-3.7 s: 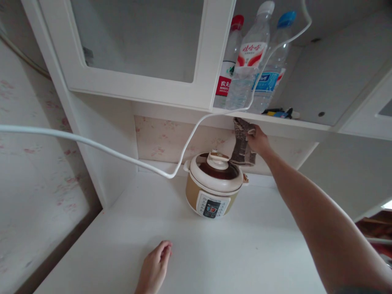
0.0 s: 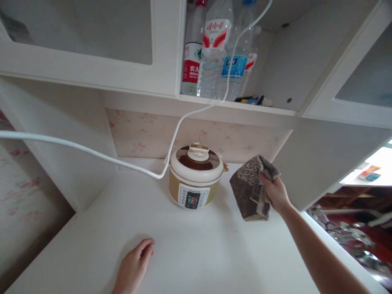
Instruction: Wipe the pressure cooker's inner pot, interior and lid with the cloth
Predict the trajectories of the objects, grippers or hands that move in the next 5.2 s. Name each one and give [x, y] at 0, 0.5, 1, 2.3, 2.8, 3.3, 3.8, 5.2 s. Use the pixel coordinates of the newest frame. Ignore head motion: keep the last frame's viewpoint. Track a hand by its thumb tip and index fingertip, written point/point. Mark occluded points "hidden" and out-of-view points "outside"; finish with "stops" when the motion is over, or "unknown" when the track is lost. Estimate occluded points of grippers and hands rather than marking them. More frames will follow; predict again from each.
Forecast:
grey-brown patterned cloth: [252, 189] [259, 217] [280, 250] stops
gold and white pressure cooker body: [194, 187] [194, 187] [194, 187] [248, 190] [247, 194] stops
white and brown pressure cooker lid: [197, 160] [197, 160] [197, 160] [251, 166] [253, 169] stops
left hand: [151, 245]/[154, 245] [153, 239]/[153, 238] [157, 203]/[158, 201] [231, 193]/[226, 182] [184, 241]/[187, 243] [179, 248]/[179, 255] [182, 246]/[184, 253] [182, 246]/[184, 251]
right hand: [262, 179]/[263, 174] [269, 203]/[263, 205] [285, 215]/[286, 212] [289, 165]/[282, 167] [265, 228]/[264, 226] [182, 243]/[178, 244] [182, 250]/[179, 252] [182, 249]/[179, 251]

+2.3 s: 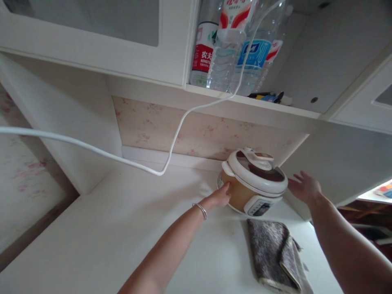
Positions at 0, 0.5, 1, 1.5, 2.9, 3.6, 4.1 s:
left hand: [233, 195]/[228, 183] [179, 237]/[182, 239] [173, 243]/[172, 250] [176, 242]/[178, 248] stops
right hand: [301, 173]/[292, 173] [265, 236]/[263, 233] [177, 238]/[173, 238] [177, 244]/[174, 246] stops

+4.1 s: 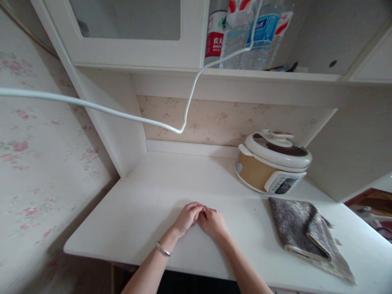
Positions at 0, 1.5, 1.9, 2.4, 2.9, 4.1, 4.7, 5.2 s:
grey-brown patterned cloth: [304, 231] [304, 231] [304, 231] [304, 231] [304, 231] [304, 231] [296, 226] [290, 223]
gold and white pressure cooker body: [269, 173] [269, 173] [269, 173] [269, 173] [269, 173] [228, 168] [177, 161] [176, 160]
white and brown pressure cooker lid: [278, 148] [278, 148] [278, 148] [278, 148] [278, 148] [233, 141] [177, 135] [175, 135]
left hand: [202, 207]/[204, 211] [202, 207]/[204, 212] [202, 207]/[204, 212] [203, 207]/[204, 211] [222, 203]/[225, 201] [204, 140]/[206, 145] [153, 137]/[155, 139] [158, 174]/[157, 179]
right hand: [202, 212]/[200, 214] [202, 212]/[200, 214] [202, 211]/[200, 214] [202, 212]/[200, 214] [228, 217]/[219, 204] [262, 226]/[257, 220] unknown

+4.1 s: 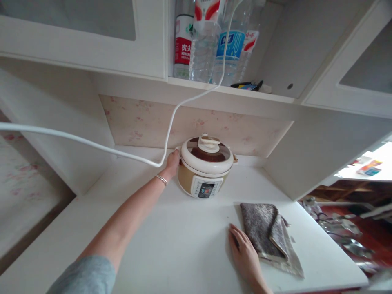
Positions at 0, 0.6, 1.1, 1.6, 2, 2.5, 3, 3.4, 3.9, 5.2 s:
grey-brown patterned cloth: [268, 234] [261, 230] [256, 227] [171, 225] [172, 228] [170, 233] [161, 222] [151, 230] [108, 233] [107, 226]
gold and white pressure cooker body: [203, 178] [149, 173] [142, 174] stops
white and brown pressure cooker lid: [207, 152] [146, 146] [140, 147] stops
left hand: [179, 150]/[181, 155] [119, 147]/[121, 149] [121, 194]/[121, 200] [160, 218]/[165, 216] [156, 214]/[162, 217] [164, 221]/[163, 219] [149, 212]/[155, 204] [138, 212]/[142, 204] [101, 220]/[98, 210] [113, 237]/[119, 222]

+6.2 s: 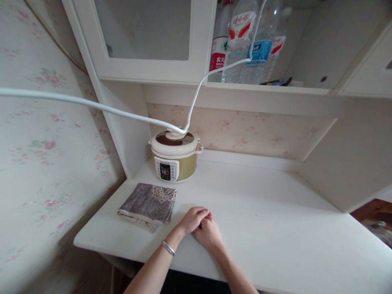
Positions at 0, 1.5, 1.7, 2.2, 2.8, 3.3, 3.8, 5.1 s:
left hand: [209, 210]/[212, 217] [207, 214]/[211, 221] [207, 214]/[211, 221] [207, 214]/[213, 219] [207, 215]/[212, 220] [207, 214]/[212, 220] [207, 214]/[212, 220] [192, 216]/[197, 226]
right hand: [197, 224]/[194, 222] [199, 230]/[195, 225] [199, 230]/[195, 223] [198, 230]/[194, 224] [199, 230]/[195, 225] [198, 231]/[195, 225] [198, 230]/[194, 224] [199, 146]/[199, 149]

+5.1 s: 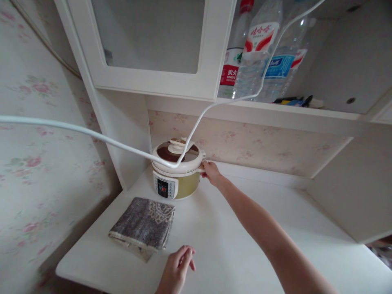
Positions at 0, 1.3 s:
gold and white pressure cooker body: [176, 179] [228, 193]
white and brown pressure cooker lid: [178, 154] [229, 166]
left hand: [191, 249]/[196, 260] [216, 203]/[206, 182]
right hand: [202, 161]/[202, 165] [247, 149]/[244, 148]

